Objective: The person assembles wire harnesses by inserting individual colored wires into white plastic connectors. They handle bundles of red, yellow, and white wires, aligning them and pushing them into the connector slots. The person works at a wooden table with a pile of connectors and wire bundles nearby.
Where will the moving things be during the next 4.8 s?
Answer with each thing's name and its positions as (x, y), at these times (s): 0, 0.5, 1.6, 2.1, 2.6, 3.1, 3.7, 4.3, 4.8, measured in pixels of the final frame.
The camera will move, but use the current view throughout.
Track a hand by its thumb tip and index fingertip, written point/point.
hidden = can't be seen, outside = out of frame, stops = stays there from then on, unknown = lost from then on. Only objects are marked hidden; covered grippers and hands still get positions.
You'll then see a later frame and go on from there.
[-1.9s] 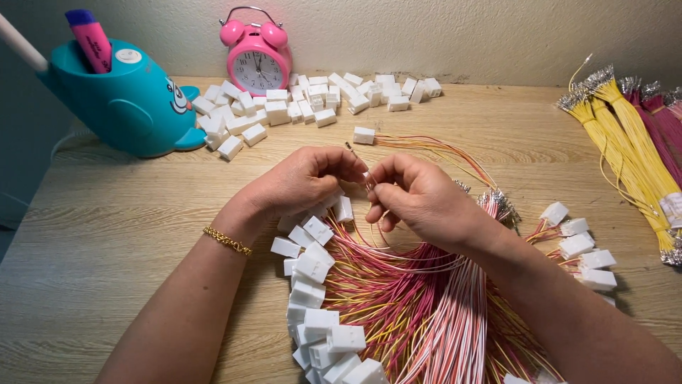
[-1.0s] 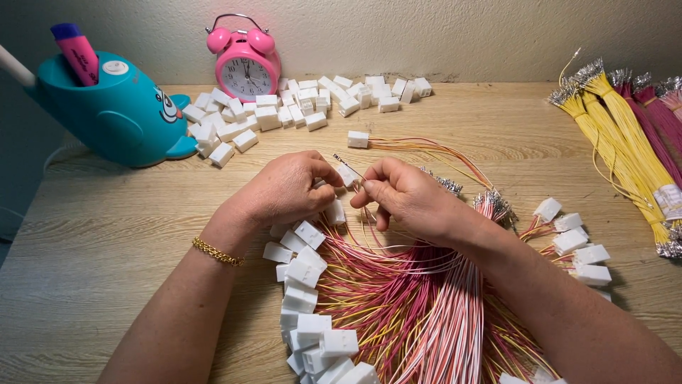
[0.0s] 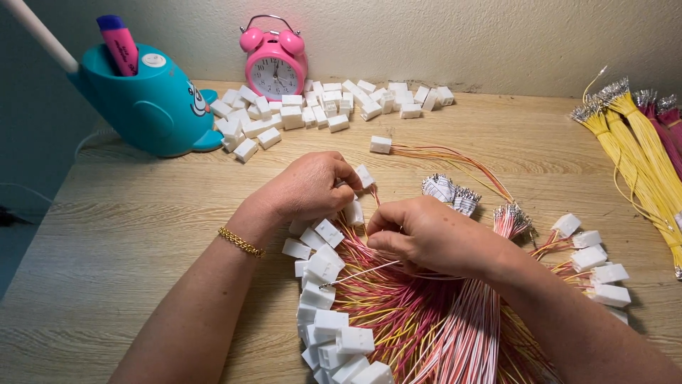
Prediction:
pink-white wire with metal terminal: hidden hidden hidden hidden hidden hidden hidden (422, 220) (375, 171)
right hand: (372, 240)/(370, 245) (373, 237)/(385, 247) (388, 229)/(399, 243) (387, 233)/(386, 236) (374, 248)/(388, 260) (412, 244)/(412, 250) (407, 243)/(413, 251) (421, 219)/(419, 230) (370, 177)/(353, 167)

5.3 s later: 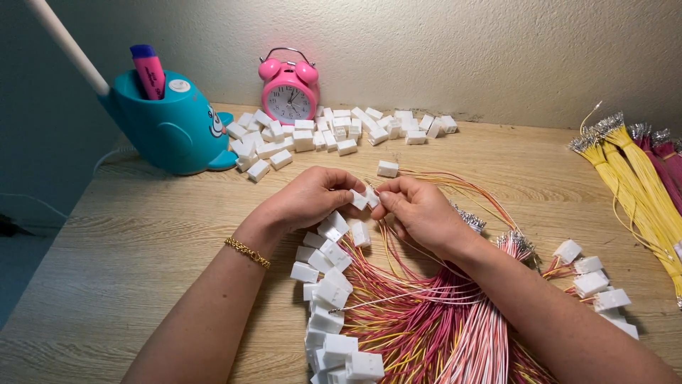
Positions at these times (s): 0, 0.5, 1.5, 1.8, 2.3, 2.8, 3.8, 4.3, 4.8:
pink-white wire with metal terminal: (388, 219) (390, 220) (413, 233) (409, 234) hidden hidden hidden hidden hidden
left hand: (351, 197)/(367, 191) (347, 198)/(365, 184) (352, 196)/(362, 183) (351, 199)/(359, 184) (352, 201)/(359, 188) (355, 204)/(362, 188) (357, 208)/(361, 192) stops
right hand: (382, 195)/(376, 192) (382, 203)/(379, 202) (392, 194)/(387, 208) (393, 193)/(392, 210) (391, 204)/(391, 215) (387, 202)/(389, 214) stops

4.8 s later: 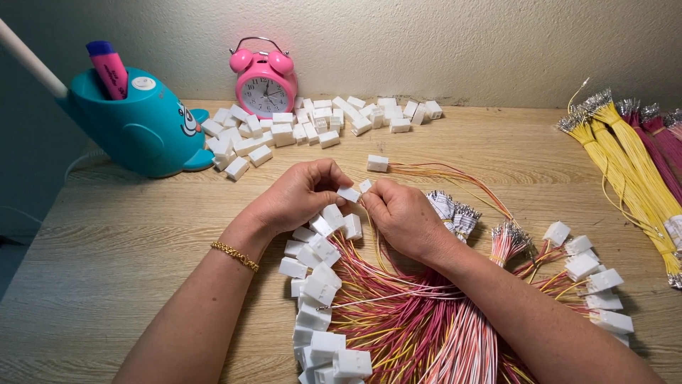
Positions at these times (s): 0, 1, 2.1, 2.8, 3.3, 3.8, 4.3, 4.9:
left hand: (345, 203)/(350, 187) (345, 202)/(352, 188) (350, 204)/(359, 187) (344, 199)/(360, 174) (340, 192)/(357, 173) stops
right hand: (367, 195)/(370, 204) (393, 184)/(390, 191) (373, 202)/(379, 202) (374, 203)/(371, 195) (372, 203)/(367, 199) (379, 198)/(372, 197) (376, 197)/(368, 196) (382, 199)/(375, 195)

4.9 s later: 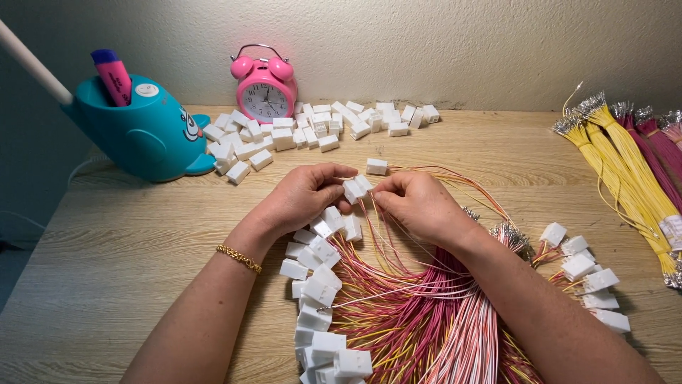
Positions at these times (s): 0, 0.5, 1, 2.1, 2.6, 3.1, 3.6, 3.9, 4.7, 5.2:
white plastic connector with wires: (363, 185) (379, 184) (397, 184) (394, 183) hidden hidden hidden hidden hidden hidden
white plastic connector with wires: (354, 190) (356, 193) (384, 189) (370, 197) stops
white plastic connector with wires: (352, 227) (352, 227) (352, 227) (357, 215) (356, 216) (356, 216) (356, 219) (358, 214) (359, 206) (349, 213)
small bunch of pink-white wires: hidden hidden hidden hidden (378, 285) (384, 271) (384, 272) (375, 246) (380, 231) (396, 213)
left hand: (338, 193)/(356, 175) (349, 194)/(356, 187) (354, 193)/(350, 209) (360, 214)/(364, 205) (360, 212)/(362, 204) (362, 213)/(364, 206) (361, 215)/(363, 206) (361, 212)/(364, 203) (357, 200)/(360, 193) (349, 212)/(351, 201)
right hand: (381, 201)/(373, 197) (371, 202)/(360, 189) (360, 228)/(371, 232) (365, 237)/(372, 233) (364, 276)/(384, 278) (379, 263)/(393, 270) (362, 253)/(379, 266) (378, 249)/(374, 258) (382, 236)/(382, 238) (391, 187)/(397, 218)

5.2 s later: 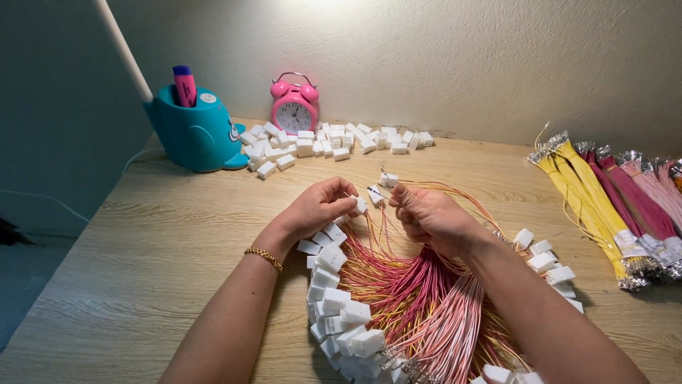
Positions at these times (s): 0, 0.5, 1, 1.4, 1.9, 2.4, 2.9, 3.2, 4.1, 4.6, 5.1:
left hand: (358, 204)/(360, 196) (350, 218)/(364, 212) (350, 209)/(362, 202) (353, 209)/(367, 194) (354, 199)/(369, 199) (359, 206)/(369, 196) (354, 202)/(369, 199) (354, 200)/(367, 197) (358, 212)/(369, 195) stops
right hand: (394, 179)/(397, 206) (375, 192)/(380, 206) (373, 206)/(378, 213) (383, 199)/(388, 207) (387, 190)/(389, 199) (384, 197)/(386, 203) (382, 203)/(390, 213) (385, 210)/(394, 217) (384, 211)/(392, 216) (384, 214)/(390, 217) (384, 214)/(386, 215)

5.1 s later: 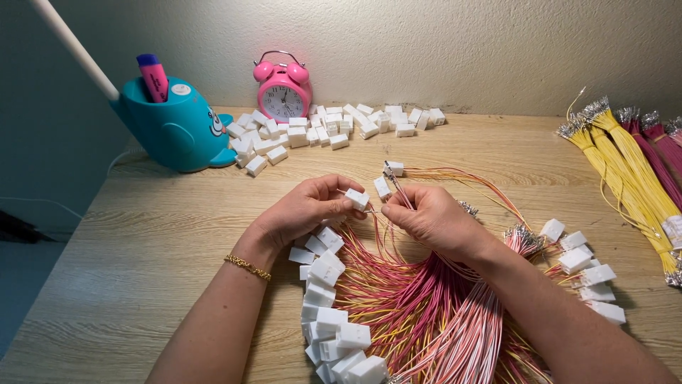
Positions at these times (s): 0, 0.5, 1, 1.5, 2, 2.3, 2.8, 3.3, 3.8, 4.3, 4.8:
white plastic connector with wires: (357, 198) (358, 200) (357, 183) (356, 172) (355, 175) (355, 175) (352, 179) stops
small bunch of pink-white wires: (403, 196) (396, 211) (400, 181) (396, 171) (399, 179) (400, 176) (386, 178) (391, 182) stops
left hand: (355, 207)/(367, 190) (357, 207)/(369, 189) (355, 189)/(360, 171) (355, 179)/(362, 159) (352, 178)/(363, 164) (355, 186)/(364, 166) (359, 193)/(361, 171) (367, 198)/(362, 174) (369, 195)/(368, 172) (360, 185)/(367, 173) (358, 188)/(367, 174)
right hand: (386, 212)/(389, 213) (381, 220)/(386, 221) (384, 190)/(383, 188) (382, 184)/(384, 182) (388, 190)/(386, 190) (388, 186)/(390, 193) (376, 188)/(382, 196) (376, 191)/(378, 192) stops

